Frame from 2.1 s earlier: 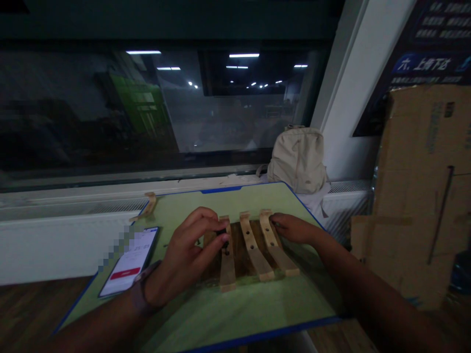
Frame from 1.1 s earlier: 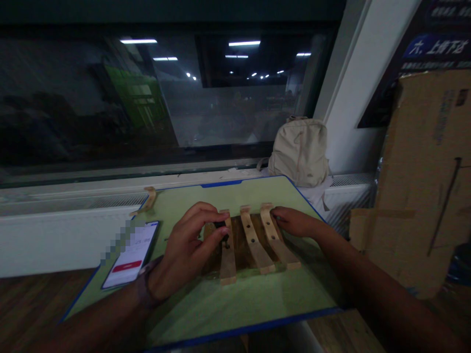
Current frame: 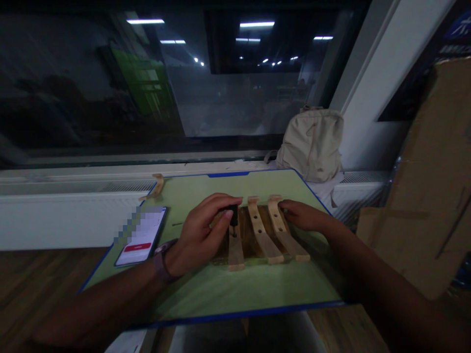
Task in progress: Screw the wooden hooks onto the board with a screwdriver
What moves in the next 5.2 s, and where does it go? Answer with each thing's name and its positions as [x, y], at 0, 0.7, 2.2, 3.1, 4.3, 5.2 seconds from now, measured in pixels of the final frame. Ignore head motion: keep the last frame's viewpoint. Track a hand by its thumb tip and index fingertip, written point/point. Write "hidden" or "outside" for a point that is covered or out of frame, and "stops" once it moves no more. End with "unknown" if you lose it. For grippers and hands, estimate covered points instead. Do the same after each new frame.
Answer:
left hand: [231, 212]/[243, 203] [229, 210]/[237, 203] [227, 212]/[227, 192] [233, 219]/[237, 207] stops

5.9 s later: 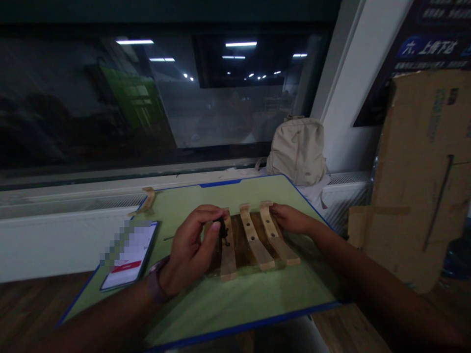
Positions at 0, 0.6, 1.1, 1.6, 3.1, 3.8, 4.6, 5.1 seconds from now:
small black screwdriver: [222, 229] [221, 226] [222, 221] [223, 225] [222, 222] stops
left hand: [217, 223]/[225, 216] [216, 221]/[220, 207] [217, 221]/[226, 204] [218, 220]/[226, 208] stops
right hand: [268, 217]/[258, 217] [269, 215]/[259, 216] [269, 215]/[260, 216] [270, 216]/[265, 220] [270, 217]/[261, 219] [272, 226]/[265, 220] stops

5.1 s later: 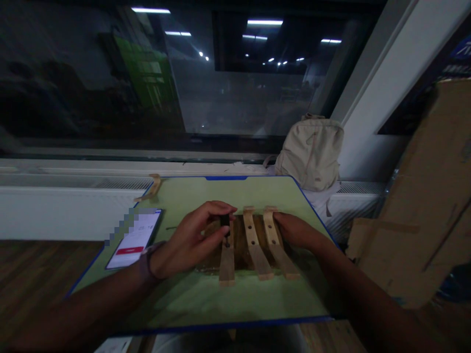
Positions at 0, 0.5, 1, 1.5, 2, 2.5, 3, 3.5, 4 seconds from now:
small black screwdriver: [225, 225] [224, 225] [222, 229] [223, 231] [225, 228] [224, 230] [222, 236] [222, 230] [219, 231]
left hand: [223, 228]/[230, 214] [221, 227]/[229, 212] [223, 230]/[229, 219] [223, 229]/[230, 218] [221, 230]/[233, 216] [220, 231]/[231, 218] [225, 234]/[233, 226] [223, 231]/[232, 218] [221, 232]/[224, 224]

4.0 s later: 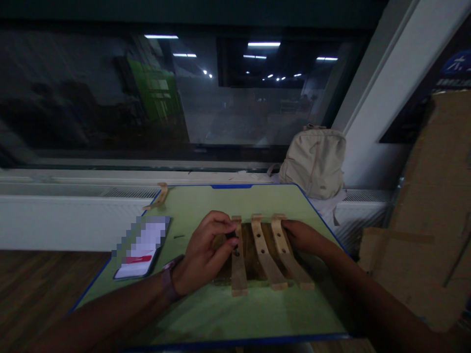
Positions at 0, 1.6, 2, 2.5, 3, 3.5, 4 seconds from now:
left hand: [233, 239]/[237, 231] [231, 239]/[238, 229] [230, 243]/[239, 231] [230, 242]/[235, 230] [235, 239]/[241, 228] [229, 231]/[242, 221] [234, 235]/[246, 228]

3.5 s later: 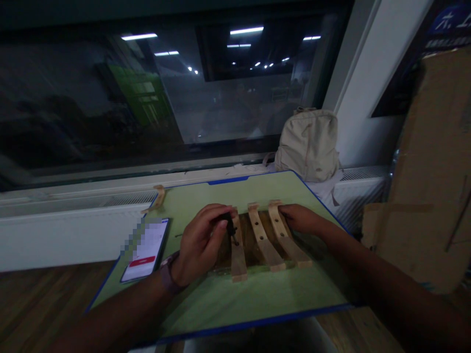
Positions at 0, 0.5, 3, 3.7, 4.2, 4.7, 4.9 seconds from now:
left hand: [224, 222]/[234, 210] [228, 226]/[238, 216] [229, 226]/[235, 215] [228, 226]/[234, 218] [226, 223]/[237, 212] [229, 230]/[235, 210] [234, 233]/[237, 222]

